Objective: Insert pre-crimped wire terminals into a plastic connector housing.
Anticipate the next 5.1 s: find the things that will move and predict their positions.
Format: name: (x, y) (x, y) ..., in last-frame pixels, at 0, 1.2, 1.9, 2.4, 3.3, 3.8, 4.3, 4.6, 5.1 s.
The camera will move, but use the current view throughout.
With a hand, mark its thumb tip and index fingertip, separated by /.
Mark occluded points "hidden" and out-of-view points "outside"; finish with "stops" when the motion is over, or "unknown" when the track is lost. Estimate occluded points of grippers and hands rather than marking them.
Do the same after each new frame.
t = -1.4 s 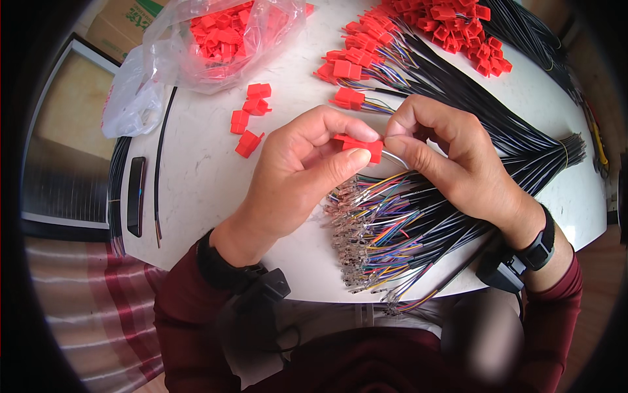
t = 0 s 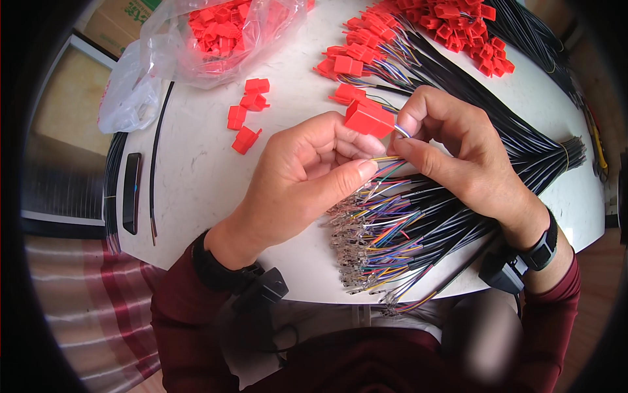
red plastic connector housing: (370, 119) (369, 116) (385, 91) (385, 98) (380, 106) (377, 113) (366, 125) (364, 135) (361, 145)
black cable with colored crimped wires: (404, 153) (403, 161) (419, 153) (415, 156) (411, 159) (411, 160) (413, 155) (412, 158) (415, 150)
left hand: (366, 165)/(372, 151) (361, 184)/(361, 173) (368, 186)/(367, 173) (359, 180)/(370, 164) (377, 166)/(384, 157) (372, 164)/(389, 145) (373, 150)/(380, 114) (365, 155)/(377, 125) (370, 173)/(367, 120)
right hand: (402, 148)/(409, 141) (402, 145)/(406, 140) (414, 122)/(414, 127) (413, 128)/(415, 132) (406, 143)/(410, 138) (405, 143)/(410, 141) (403, 137)/(405, 145) (402, 133)/(397, 148) (407, 123)/(401, 112)

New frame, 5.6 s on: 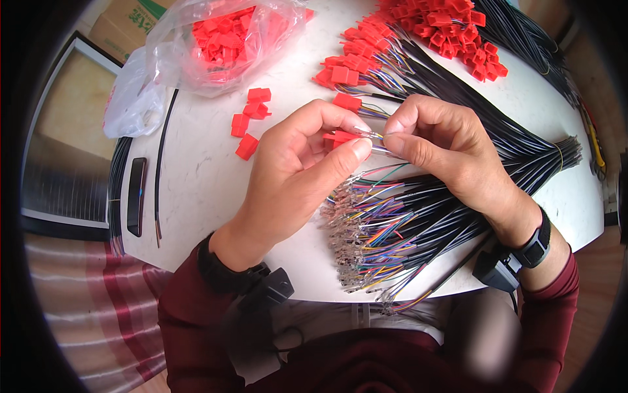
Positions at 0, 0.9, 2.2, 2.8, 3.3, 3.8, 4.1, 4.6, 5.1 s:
red plastic connector housing: (342, 141) (346, 145) (347, 150) (349, 152) stops
black cable with colored crimped wires: (400, 159) (402, 161) (406, 167) (400, 168) (396, 170) (398, 168) (397, 168) stops
left hand: (361, 145)/(363, 130) (358, 139)/(364, 138) (356, 162)/(365, 146) (349, 163)/(366, 136) (350, 159)/(364, 139) (348, 156)/(365, 140) (350, 155)/(365, 139) (351, 157)/(367, 139) (353, 153)/(369, 143)
right hand: (392, 141)/(391, 145) (398, 135)/(395, 128) (399, 136)/(399, 138) (408, 151)/(407, 143) (405, 156)/(400, 146) (407, 153)/(406, 145) (406, 156)/(405, 148) stops

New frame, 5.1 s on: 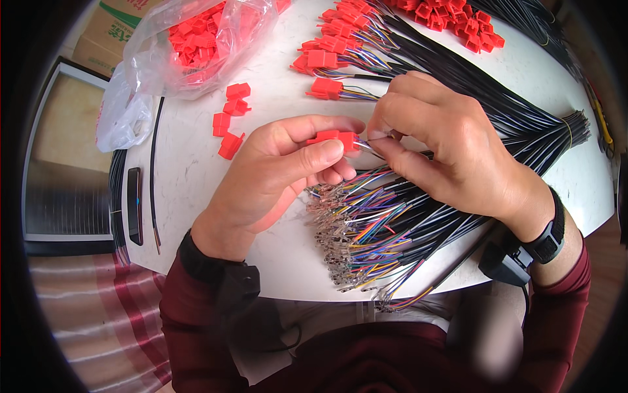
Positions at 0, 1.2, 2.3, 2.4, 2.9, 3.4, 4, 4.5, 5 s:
black cable with colored crimped wires: (379, 155) (382, 158) (390, 150) (390, 150) (388, 152) (380, 157) (386, 155) (384, 162) (395, 154)
left hand: (333, 142)/(354, 128) (330, 139)/(347, 122) (331, 145)/(347, 120) (331, 146)/(347, 119) (334, 148)/(348, 119) (338, 146)/(355, 134) (327, 135)/(349, 126) (336, 141)/(355, 135) (322, 127)/(350, 126)
right hand: (389, 140)/(387, 131) (381, 145)/(380, 136) (384, 120)/(385, 120) (385, 122)/(386, 121) (396, 136)/(390, 127) (389, 147)/(379, 137) (387, 138)/(381, 125) (379, 142)/(373, 137) (399, 105)/(408, 107)

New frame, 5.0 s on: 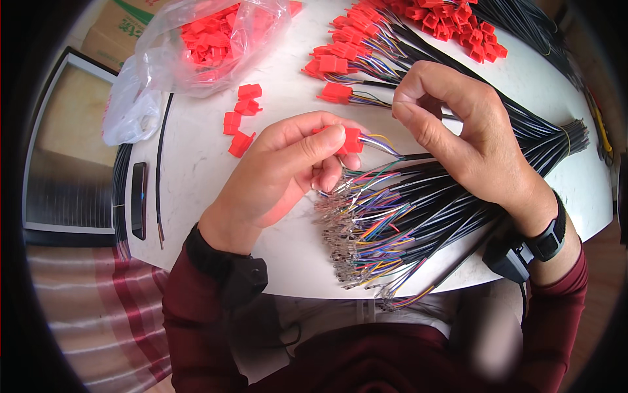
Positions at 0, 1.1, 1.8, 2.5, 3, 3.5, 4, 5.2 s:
red plastic connector housing: (347, 140) (338, 128) (335, 121) (329, 129) (333, 130) (335, 133) (333, 133) (335, 127)
black cable with colored crimped wires: (401, 157) (389, 142) (388, 133) (386, 142) (391, 150) (367, 159) (374, 150) (370, 141)
left hand: (334, 129)/(359, 129) (319, 108)/(342, 122) (316, 108)/(338, 121) (341, 142)/(352, 119) (345, 148)/(359, 119) (352, 147)/(363, 124) (350, 151)/(360, 123) (324, 127)/(345, 115)
right hand: (407, 111)/(415, 113) (402, 150)/(385, 140) (401, 130)/(393, 123) (404, 142)/(396, 128) (388, 163)/(381, 151) (382, 167)/(375, 156) (388, 143)/(386, 133) (395, 141)/(392, 131)

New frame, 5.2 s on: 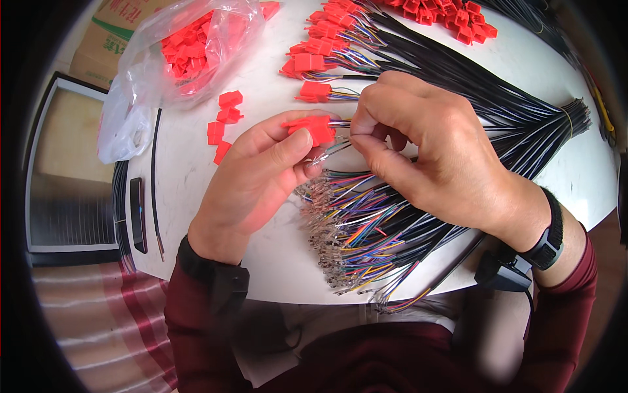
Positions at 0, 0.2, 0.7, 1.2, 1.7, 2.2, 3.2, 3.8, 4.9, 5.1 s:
red plastic connector housing: (313, 129) (314, 131) (313, 135) (318, 134) (323, 139) (316, 139) (323, 147) (323, 142) (322, 136) (324, 137)
black cable with colored crimped wires: (347, 140) (344, 142) (345, 139) (349, 144) (350, 154) (381, 145) (389, 148) (386, 150) (386, 161) (385, 162)
left hand: (300, 130)/(324, 114) (302, 132)/(327, 114) (316, 142)/(328, 112) (311, 136)/(328, 110) (324, 141)/(335, 117) (331, 160)/(335, 115) (340, 173)/(344, 131) (312, 147)/(330, 112) (307, 134)/(329, 122) (309, 132)/(330, 121)
right hand: (375, 138)/(369, 128) (370, 139)/(368, 131) (374, 139)/(367, 126) (372, 142)/(369, 132) (365, 147)/(366, 139) (377, 111)/(375, 119) (365, 117)/(358, 119) (366, 120)/(363, 115) (381, 138)/(390, 138) (379, 143)/(386, 140)

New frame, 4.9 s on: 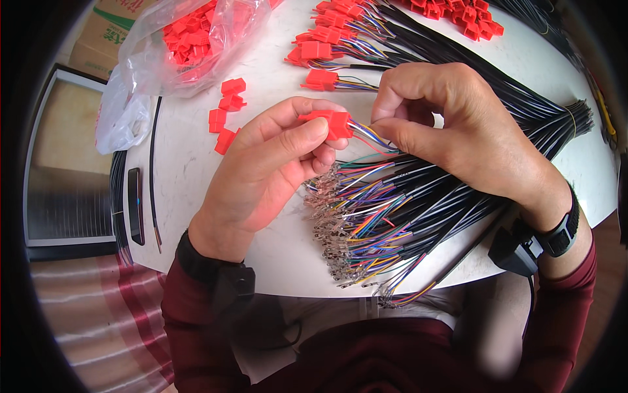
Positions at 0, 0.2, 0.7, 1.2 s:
black cable with colored crimped wires: (394, 150) (393, 152) (393, 146) (386, 141)
left hand: (315, 121)/(337, 110) (317, 119)/(337, 109) (310, 117)/(333, 105) (313, 135)/(325, 99)
right hand: (390, 128)/(398, 127) (388, 132)/(395, 129) (377, 121)/(387, 121) (376, 122)/(383, 126)

